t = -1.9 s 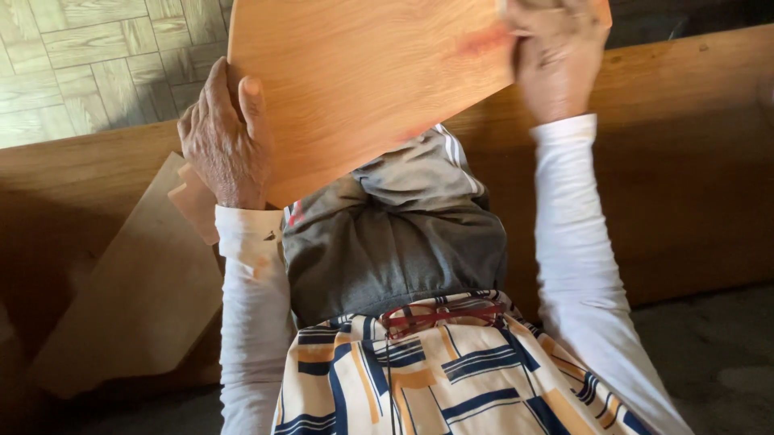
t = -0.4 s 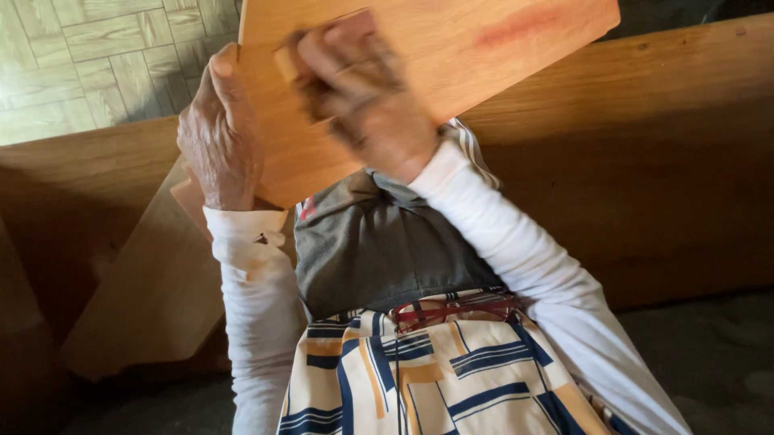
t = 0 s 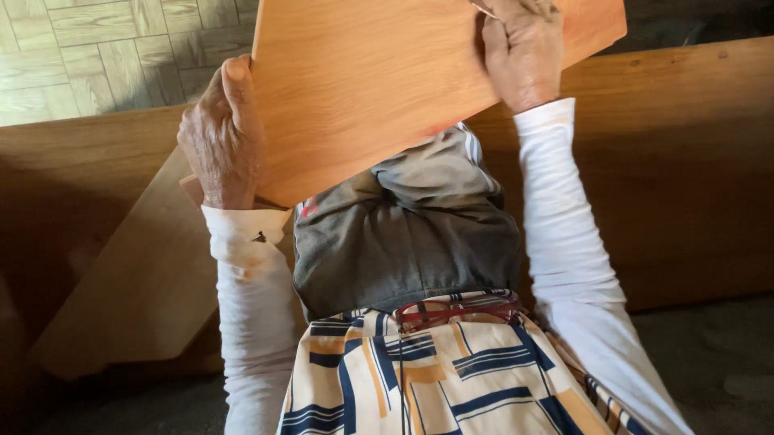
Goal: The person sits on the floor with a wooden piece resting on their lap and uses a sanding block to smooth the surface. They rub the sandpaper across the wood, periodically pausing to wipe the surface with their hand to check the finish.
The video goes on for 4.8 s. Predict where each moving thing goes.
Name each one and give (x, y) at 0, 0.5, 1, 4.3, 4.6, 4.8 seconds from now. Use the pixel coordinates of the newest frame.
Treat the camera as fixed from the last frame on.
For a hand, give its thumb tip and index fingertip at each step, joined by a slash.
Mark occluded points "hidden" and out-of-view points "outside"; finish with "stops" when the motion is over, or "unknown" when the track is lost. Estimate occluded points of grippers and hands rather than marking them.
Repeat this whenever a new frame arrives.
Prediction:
maroon sandpaper piece: (490, 6) (307, 76) (270, 149) hidden (332, 53) (331, 59)
left hand: (229, 68)/(256, 79) (178, 63)/(269, 94) (130, 62)/(209, 44) (286, 96)/(255, 108) (229, 85)/(237, 128) (241, 84)/(249, 123)
right hand: (494, 22)/outside (301, 132)/(282, 99) (295, 209)/(251, 195) (424, 13)/(401, 18) (341, 85)/(310, 59) (423, 33)/(425, 14)

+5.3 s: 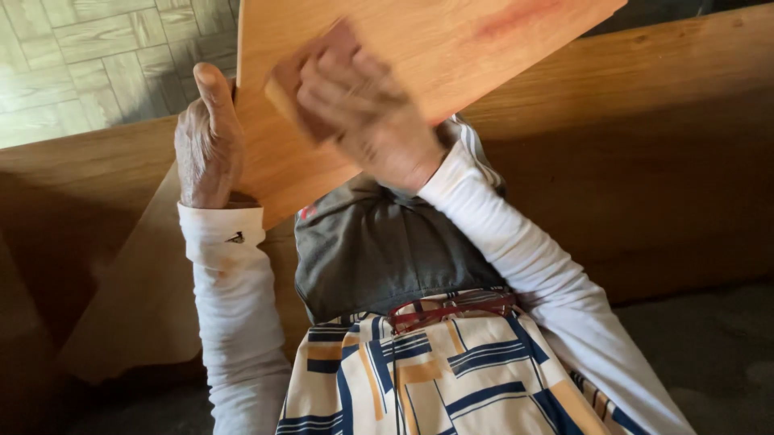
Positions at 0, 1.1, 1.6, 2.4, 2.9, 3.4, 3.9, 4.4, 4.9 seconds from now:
shaped reddish wooden panel: (393, 63) (389, 48) (420, 61) (471, 173) (454, 189) (472, 202) (472, 187) (467, 183) (472, 177)
maroon sandpaper piece: (318, 82) (376, 184) (758, 74) outside outside (737, 38) (740, 37) (686, 20) (763, 44)
left hand: (201, 74)/(221, 132) outside/(246, 20) (286, 89)/(235, 78) (381, 295)/(348, 231) (384, 300)/(348, 232) (397, 292)/(401, 256) (439, 318)/(444, 263) (460, 275)/(473, 251) (441, 295)/(466, 263)
right hand: (344, 107)/(313, 69) (393, 217)/(366, 197) outside outside outside (766, 79)/outside (702, 88)/(770, 76) (755, 12)/outside (736, 112)/outside

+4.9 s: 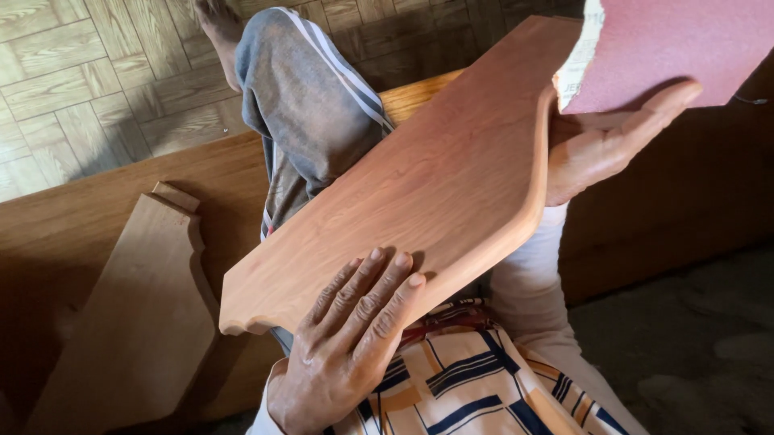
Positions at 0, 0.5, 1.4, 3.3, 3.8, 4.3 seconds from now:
shaped reddish wooden panel: (423, 193) (423, 199) (449, 187) outside (222, 119) (326, 145)
maroon sandpaper piece: (665, 48) (658, 38) (630, 27) hidden hidden hidden
left hand: (398, 312)/(416, 278) (335, 318)/(355, 270) (470, 138)/(488, 92) unknown
right hand: (653, 110)/(698, 94) (665, 81)/(644, 45) (645, 62)/(597, 15) unknown

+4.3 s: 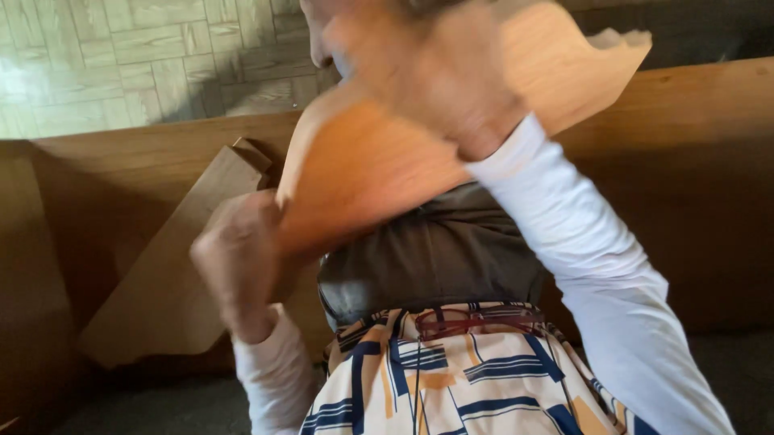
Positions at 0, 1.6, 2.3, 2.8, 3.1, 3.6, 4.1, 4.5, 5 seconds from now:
shaped reddish wooden panel: (417, 139) (448, 122) stops
left hand: (246, 202)/(267, 215) (440, 164)/(420, 130) (433, 158)/(412, 120) (428, 155)/(415, 117) (428, 155)/(416, 116) (427, 154)/(417, 120) (427, 154)/(416, 118) (427, 154)/(415, 120) (423, 153)/(416, 127)

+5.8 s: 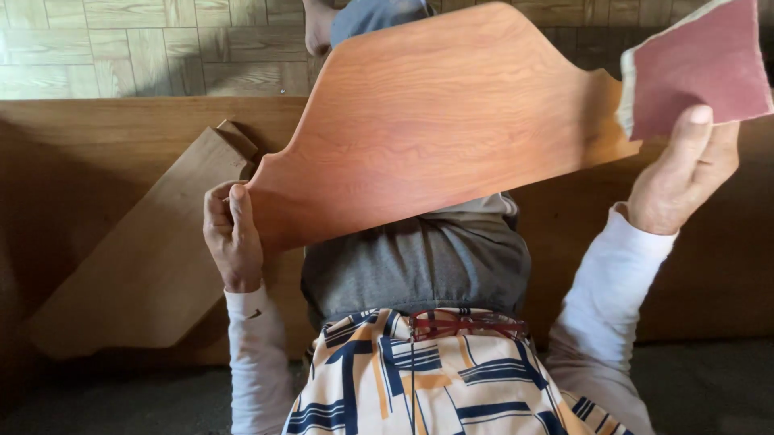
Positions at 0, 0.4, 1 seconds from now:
maroon sandpaper piece: (695, 73) (479, 95) (543, 84)
right hand: (695, 112)/(697, 69) (467, 133)/(475, 94) (532, 106)/(534, 72)

